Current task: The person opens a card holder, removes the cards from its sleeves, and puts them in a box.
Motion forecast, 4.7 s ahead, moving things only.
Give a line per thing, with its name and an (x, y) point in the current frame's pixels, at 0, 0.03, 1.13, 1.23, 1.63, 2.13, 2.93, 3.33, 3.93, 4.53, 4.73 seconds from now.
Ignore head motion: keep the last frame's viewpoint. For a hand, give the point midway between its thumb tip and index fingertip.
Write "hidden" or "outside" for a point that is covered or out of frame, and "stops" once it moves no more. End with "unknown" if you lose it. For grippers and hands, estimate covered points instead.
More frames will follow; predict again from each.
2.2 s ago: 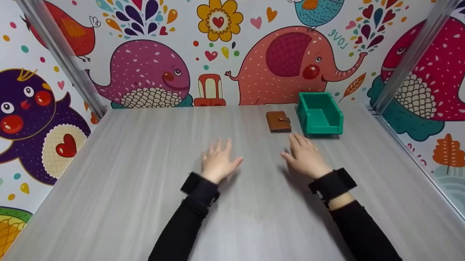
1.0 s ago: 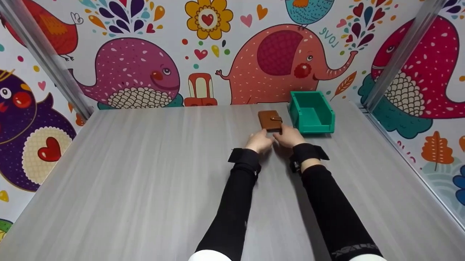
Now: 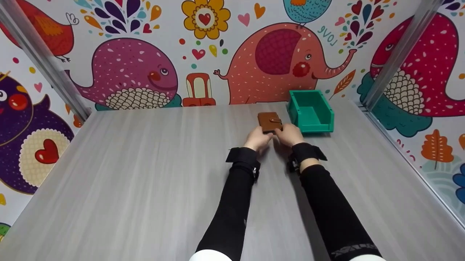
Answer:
brown leather card holder: (270, 122) (270, 122) (258, 131) (256, 132) (249, 146) (241, 163) (243, 165) stops
left hand: (267, 135) (267, 135) (252, 146) (250, 149) (241, 164) (231, 181) (235, 179) stops
right hand: (278, 134) (279, 134) (271, 137) (269, 139) (261, 152) (251, 167) (254, 172) (254, 173) (255, 174) (247, 166) (246, 166)

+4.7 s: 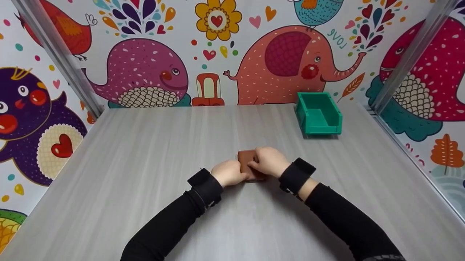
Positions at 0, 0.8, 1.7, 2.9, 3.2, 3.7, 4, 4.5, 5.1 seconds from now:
right hand: (253, 165) (257, 166) (258, 165) (273, 162) (275, 161) (278, 163) (279, 165) stops

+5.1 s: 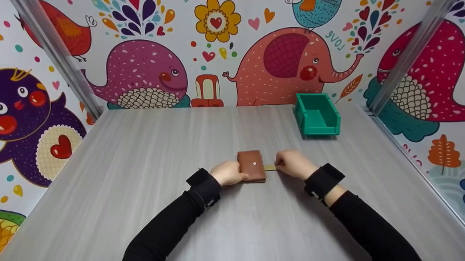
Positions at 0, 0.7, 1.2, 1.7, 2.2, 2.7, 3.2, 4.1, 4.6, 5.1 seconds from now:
left hand: (243, 179) (250, 172) (260, 176) (264, 179) (264, 177) (261, 174) (257, 170) (241, 170) (233, 171) (225, 173)

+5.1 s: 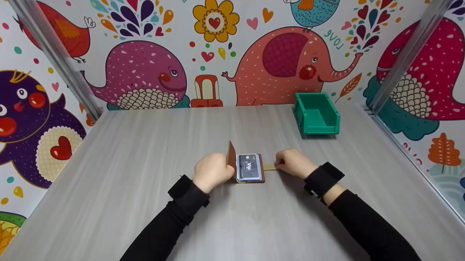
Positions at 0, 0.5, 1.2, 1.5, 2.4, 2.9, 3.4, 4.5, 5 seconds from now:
left hand: (224, 173) (219, 176) (214, 179) (213, 181) stops
right hand: (277, 169) (277, 169) (278, 170) (277, 170) (278, 169) (277, 170) (277, 170) (267, 166) (259, 167)

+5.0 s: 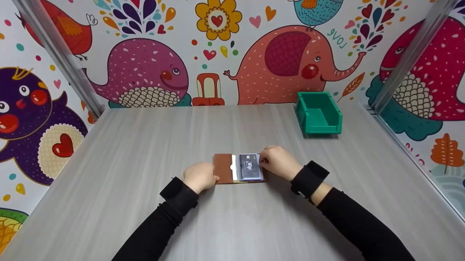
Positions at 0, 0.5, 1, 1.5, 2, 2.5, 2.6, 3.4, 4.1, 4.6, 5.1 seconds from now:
left hand: (215, 183) (215, 182) (215, 182) (215, 182) (214, 182) (221, 174) (224, 173) (235, 171) stops

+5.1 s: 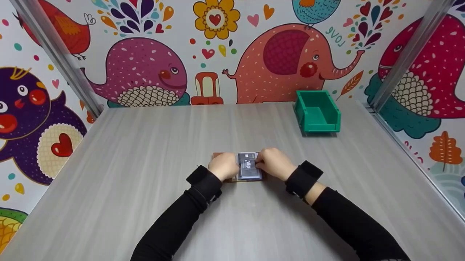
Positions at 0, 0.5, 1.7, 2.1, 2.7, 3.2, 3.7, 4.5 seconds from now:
black VIP card: (248, 165) (248, 165) (247, 165) (247, 165) (244, 166) (239, 164) (233, 163) (233, 154)
left hand: (234, 170) (236, 171) (239, 169) (238, 170) (234, 169) (229, 171) (223, 169) (223, 163)

